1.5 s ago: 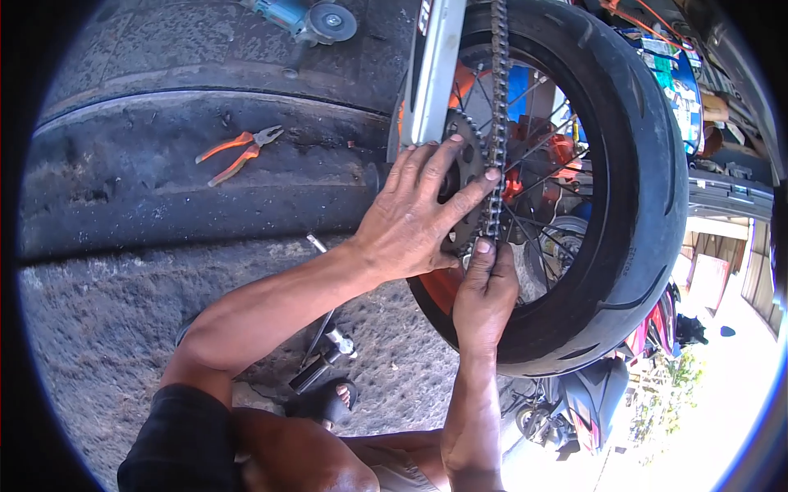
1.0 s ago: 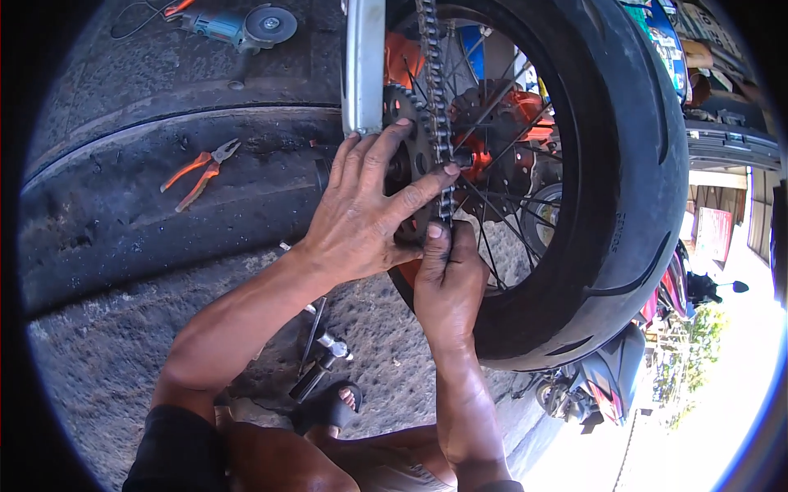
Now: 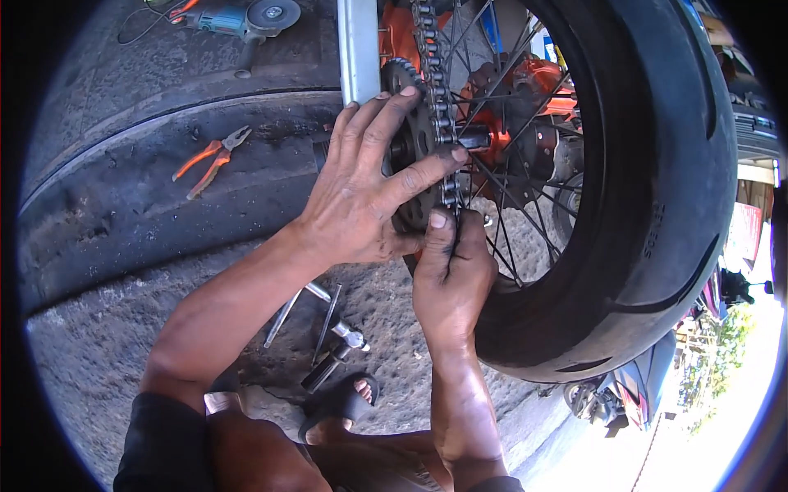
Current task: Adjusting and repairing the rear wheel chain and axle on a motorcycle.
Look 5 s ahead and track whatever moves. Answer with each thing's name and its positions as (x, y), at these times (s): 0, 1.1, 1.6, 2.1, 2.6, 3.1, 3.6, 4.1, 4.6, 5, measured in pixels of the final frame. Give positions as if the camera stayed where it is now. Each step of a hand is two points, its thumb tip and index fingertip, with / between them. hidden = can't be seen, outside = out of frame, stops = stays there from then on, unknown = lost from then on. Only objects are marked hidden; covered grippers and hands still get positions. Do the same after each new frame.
motorcycle drive chain: (440, 108) (446, 160) (444, 182) (442, 195) (454, 188) (453, 175) (447, 183) (446, 122) (435, 109) (432, 73)
left hand: (432, 226)/(459, 152) (408, 239)/(466, 148) (416, 232)/(465, 138) unknown
right hand: (433, 217)/(440, 216) (454, 249)/(444, 237) (440, 247)/(440, 232) (439, 248)/(441, 230) (465, 257)/(463, 234) (460, 253)/(459, 232) (449, 248)/(449, 228) (414, 228)/(449, 208) (251, 455)/(203, 423) (258, 482)/(234, 451)

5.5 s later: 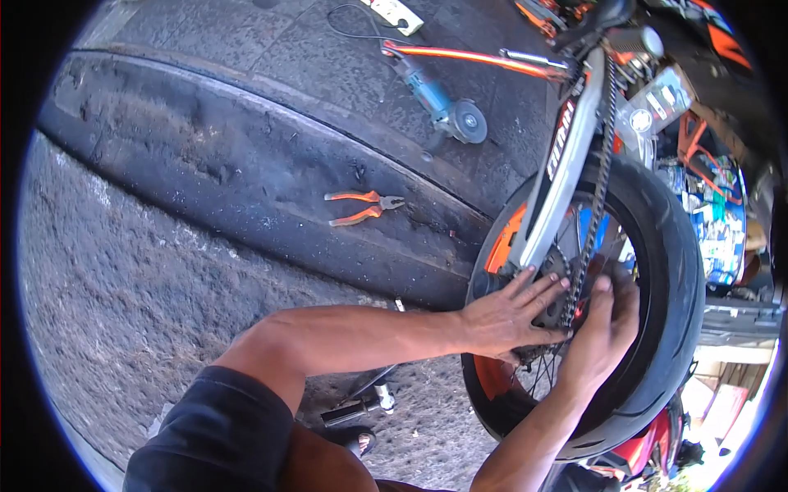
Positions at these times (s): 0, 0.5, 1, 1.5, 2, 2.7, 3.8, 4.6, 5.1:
motorcycle drive chain: (597, 209) (617, 158) (618, 157) (602, 140) (602, 177) (597, 205) (600, 243) (586, 231) (570, 237)
left hand: (515, 368)/(569, 337) (517, 372)/(574, 343) (520, 375)/(572, 344) (515, 372)/(562, 342) (525, 375)/(562, 335) (512, 371)/(564, 305) (509, 370)/(547, 295) (509, 372)/(561, 311) (496, 365)/(543, 344)
right hand: (603, 285)/(610, 268) (491, 180)/(506, 170) (523, 197)/(533, 188) (505, 147)/(522, 143) (566, 324)/(580, 318) (565, 356)/(564, 353) (555, 366)/(543, 379) (540, 351)/(532, 359) (526, 352)/(533, 351)

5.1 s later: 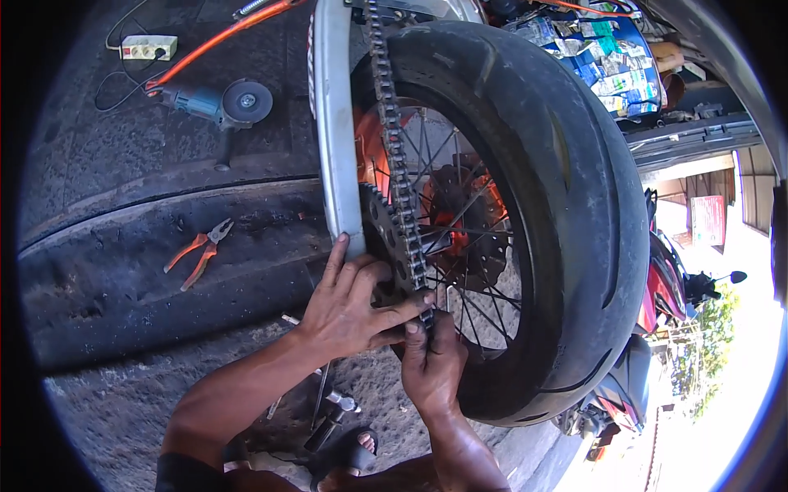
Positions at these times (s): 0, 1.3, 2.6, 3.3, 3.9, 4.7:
motorcycle drive chain: (398, 160) (406, 179) (398, 218) (377, 224) stops
left hand: (397, 341)/(429, 302) (401, 340)/(432, 299) (390, 329)/(426, 276) (322, 283)/(327, 222) (139, 248)/(122, 227) (387, 331)/(402, 315)
right hand: (411, 323)/(423, 312) (437, 309)/(414, 321) (363, 418)/(369, 399) (331, 441)/(336, 429) (352, 425)/(353, 415) (484, 380)/(467, 351)

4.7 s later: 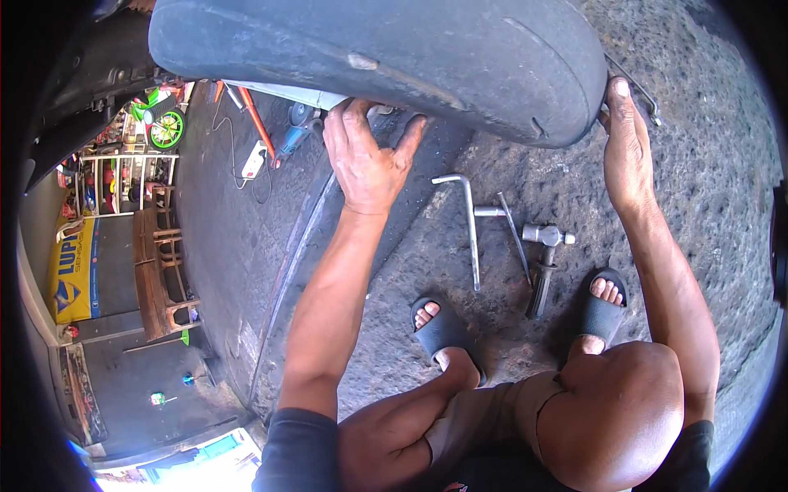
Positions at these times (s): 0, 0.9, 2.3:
left hand: (417, 119)/(370, 100) (360, 104)/(350, 105) (339, 193)/(348, 196)
right hand: (620, 83)/(600, 71) (609, 102)/(606, 79) unknown

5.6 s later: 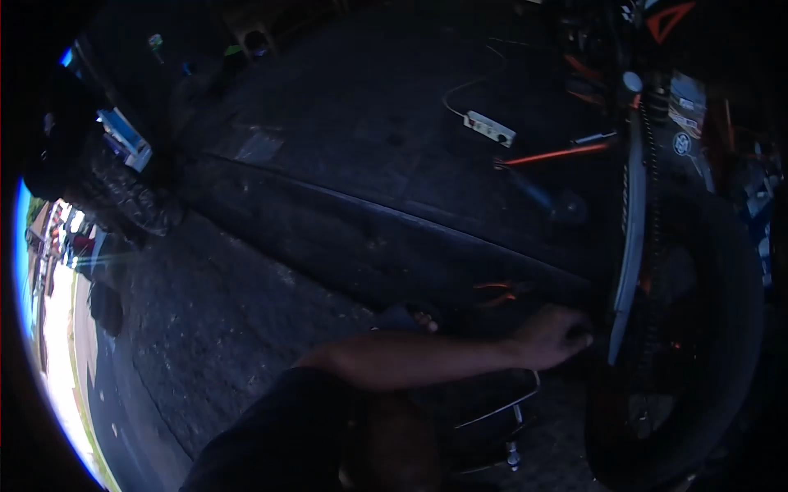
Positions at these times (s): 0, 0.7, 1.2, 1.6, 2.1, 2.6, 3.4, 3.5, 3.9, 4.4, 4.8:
motorcycle drive chain: (655, 234) (655, 234) (671, 225) (665, 219) (669, 243) (683, 224) (681, 211) (682, 213) (650, 314) stops
left hand: (588, 338)/(587, 329) (607, 186)/(607, 199) (630, 165)/(636, 164) (633, 157)/(638, 156) (632, 159)/(640, 163) (639, 165)/(647, 168) (636, 153)/(636, 136) (635, 156)/(636, 137) (626, 180)/(630, 175) (545, 355)/(538, 348) (455, 444)/(459, 430)

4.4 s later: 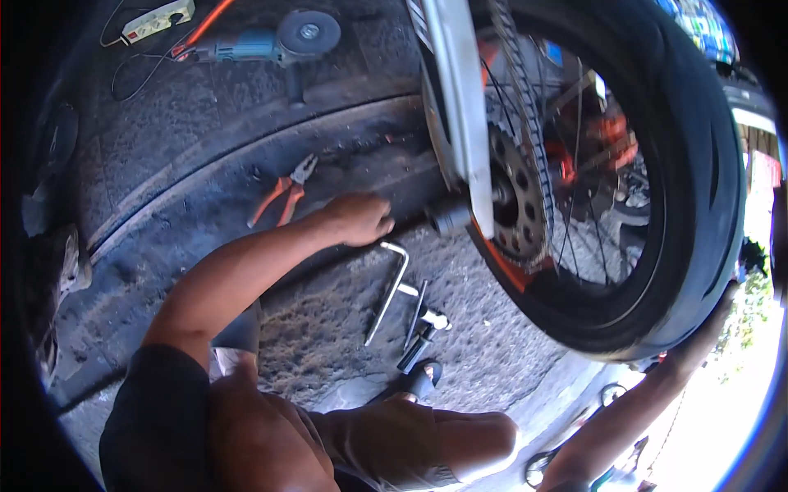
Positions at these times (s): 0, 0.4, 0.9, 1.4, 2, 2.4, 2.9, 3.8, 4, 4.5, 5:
ball-peen hammer with black grip: (421, 341) (421, 341) (421, 341) (421, 341) (421, 341) (421, 341) (418, 328) (434, 348) (440, 349) (430, 337) (401, 318)
thin straight metal rod: (415, 316) (415, 316) (415, 316) (415, 316) (415, 316) (415, 316) (418, 316) (446, 306) (457, 324) (459, 280) (459, 258)
left hand: (389, 226)/(374, 220) (385, 369)/(374, 351) (426, 289)/(404, 275) (469, 202)/(460, 177) (383, 219)/(371, 238) (400, 271)/(381, 267) (413, 317)/(420, 311) (436, 317)/(436, 315) (472, 313)/(453, 318) (436, 292)/(451, 284) (458, 256)/(458, 260)
right hand: (736, 294)/(718, 265) (700, 326)/(714, 245) (683, 321)/(686, 259) (693, 316)/(687, 287) (651, 332)/(677, 325) (442, 340)/(450, 332) (394, 337)/(413, 336) (426, 348)/(421, 343) (438, 346)/(429, 342) (422, 348)/(428, 337) (407, 341)/(408, 328)

